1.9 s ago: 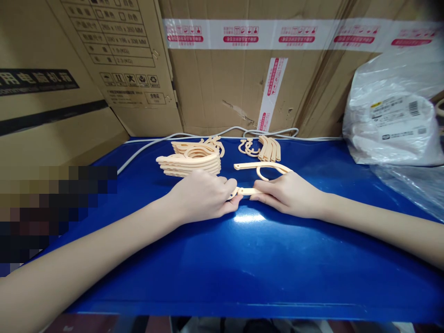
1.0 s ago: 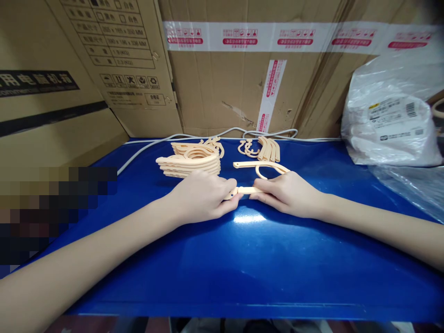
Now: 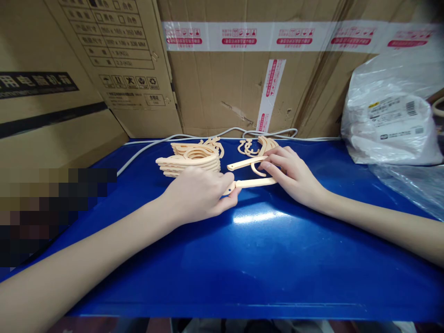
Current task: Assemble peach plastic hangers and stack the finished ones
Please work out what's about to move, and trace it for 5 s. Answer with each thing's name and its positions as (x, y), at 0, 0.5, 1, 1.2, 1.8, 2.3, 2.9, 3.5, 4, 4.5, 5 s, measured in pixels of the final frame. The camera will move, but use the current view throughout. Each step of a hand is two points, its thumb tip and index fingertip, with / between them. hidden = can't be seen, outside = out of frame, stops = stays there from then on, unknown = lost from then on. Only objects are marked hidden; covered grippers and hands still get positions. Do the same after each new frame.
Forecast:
peach folding plastic hanger: (257, 172) (258, 189) (259, 189) (258, 189) (258, 188) (257, 188) (258, 189) (272, 214) (290, 234) (291, 236) (256, 224)
small peach hanger clip piece: hidden (184, 187) (184, 187) (184, 187) (184, 187) (184, 187) (184, 187) (184, 187) (184, 187) (206, 190) (248, 158)
left hand: (235, 187)/(220, 190) (228, 225)/(226, 221) (230, 207)/(240, 213) (231, 203)/(239, 210) (247, 218)/(238, 209) (239, 212)/(241, 211) (240, 208)/(246, 210) (256, 231)/(260, 232) (262, 245)/(276, 248) (265, 239)/(275, 240) (251, 205)/(250, 208)
right hand: (262, 164)/(259, 172) (258, 173)/(257, 178) (259, 172)/(256, 176) (259, 172)/(255, 174) (259, 170)/(252, 174) (259, 173)/(252, 175) (258, 179)/(252, 183) (257, 189)/(250, 194) (224, 200)/(233, 199) (229, 197)/(232, 190) (257, 154)/(259, 156)

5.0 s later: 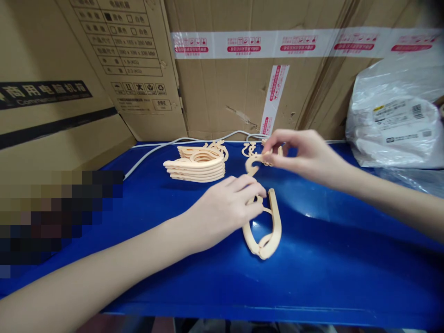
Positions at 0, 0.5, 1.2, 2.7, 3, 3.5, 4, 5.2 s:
peach folding plastic hanger: (262, 227) (259, 220) (243, 198) (253, 190) (254, 189) (256, 190) (257, 192) (260, 194)
small peach hanger clip piece: (255, 162) (267, 173) (282, 187) (276, 178) (275, 178) (274, 182) (273, 186) (276, 191)
left hand: (257, 207)/(256, 210) (247, 206)/(257, 212) (231, 187)/(239, 191) (256, 201)/(248, 205) (257, 199)/(249, 204) (257, 198)/(251, 202) (258, 200)/(264, 192) (260, 202)/(262, 204)
right hand: (262, 158)/(264, 160) (294, 158)/(285, 157) (274, 192)/(264, 188) (276, 180)/(279, 191) (275, 177)/(284, 192) (269, 187)/(271, 192) (269, 190)/(276, 199) (273, 196)/(282, 198)

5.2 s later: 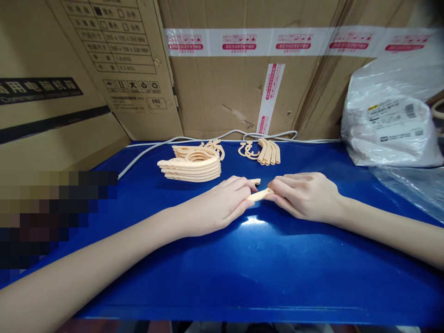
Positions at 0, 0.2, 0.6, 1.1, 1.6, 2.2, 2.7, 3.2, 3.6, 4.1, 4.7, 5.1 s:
peach folding plastic hanger: (255, 193) (255, 194) (256, 196) (252, 201) (253, 205) (249, 208) (249, 203) (248, 209) (248, 207) (247, 198) (247, 199) (257, 203)
small peach hanger clip piece: (271, 191) (271, 192) (284, 196) (282, 210) (287, 206) (293, 205) (277, 190) (267, 211) (274, 207) hidden hidden hidden
left hand: (254, 202)/(257, 204) (254, 201)/(259, 204) (255, 205)/(263, 204) (266, 210)/(259, 207) (267, 218)/(259, 213) (246, 198)/(251, 187) (247, 196)/(252, 185) (246, 196)/(251, 185) (244, 196)/(249, 188) (237, 185)/(251, 186) (235, 190)/(249, 183) (239, 200)/(256, 190)
right hand: (268, 196)/(278, 197) (268, 197)/(277, 198) (269, 199)/(269, 190) (267, 219)/(261, 200) (271, 230)/(270, 203) (275, 231)/(266, 205) (272, 205)/(269, 195) (269, 234)/(259, 215) (267, 224)/(258, 211) (273, 195)/(263, 194) (266, 195)/(263, 189) (265, 198)/(260, 192)

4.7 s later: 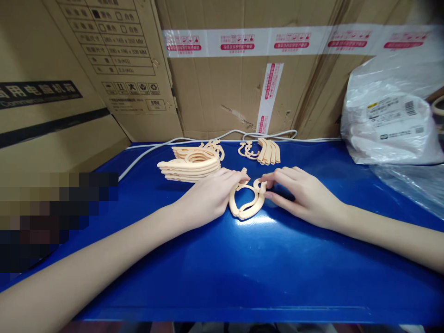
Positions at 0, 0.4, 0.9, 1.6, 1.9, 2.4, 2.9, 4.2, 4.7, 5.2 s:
peach folding plastic hanger: (247, 199) (257, 204) (256, 206) (255, 187) (255, 188) (246, 165) (194, 152) (193, 153) stops
left hand: (235, 190)/(249, 183) (239, 200)/(256, 190) (254, 224)/(256, 186) (253, 213)/(254, 170) (253, 211)/(254, 170) (235, 186)/(243, 149) (189, 163)/(195, 138) (188, 164)/(194, 141) (184, 162)/(195, 138) (166, 135)/(162, 133)
right hand: (266, 195)/(263, 189) (265, 198)/(260, 192) (267, 210)/(261, 202) (271, 178)/(286, 191) (271, 181)/(283, 194) (284, 167)/(272, 182) (268, 202)/(257, 189) stops

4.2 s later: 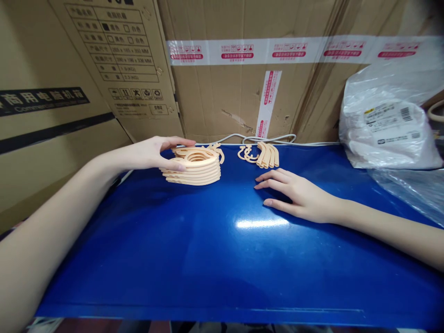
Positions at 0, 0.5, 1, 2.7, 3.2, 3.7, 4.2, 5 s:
left hand: (189, 167)/(195, 144) (185, 165)/(195, 142) (168, 139)/(164, 137) (177, 179)/(168, 178) unknown

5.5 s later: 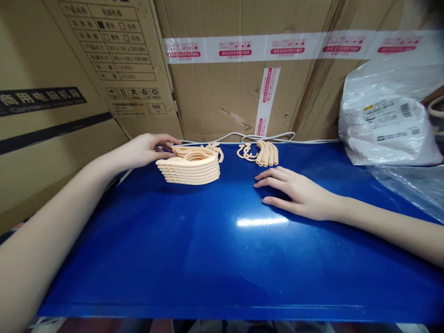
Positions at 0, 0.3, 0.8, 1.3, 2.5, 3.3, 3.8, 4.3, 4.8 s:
pair of peach hanger arms: (262, 153) (262, 153) (262, 153) (262, 153) (261, 151) (257, 202) (262, 207) (261, 207) (257, 205)
left hand: (178, 155)/(181, 145) (179, 154)/(181, 147) (161, 132)/(168, 125) (256, 222)/(267, 202) (250, 217)/(254, 195) (248, 203)/(242, 200) (239, 208)/(237, 204) (248, 209)/(235, 205) (244, 205)/(241, 205)
right hand: (265, 202)/(255, 190) (265, 202)/(255, 190) (265, 202)/(255, 190) (267, 150)/(270, 146) (259, 150)/(265, 144) (266, 207)/(267, 202) (258, 170)/(258, 168) (251, 154)/(253, 156) (252, 154)/(253, 154)

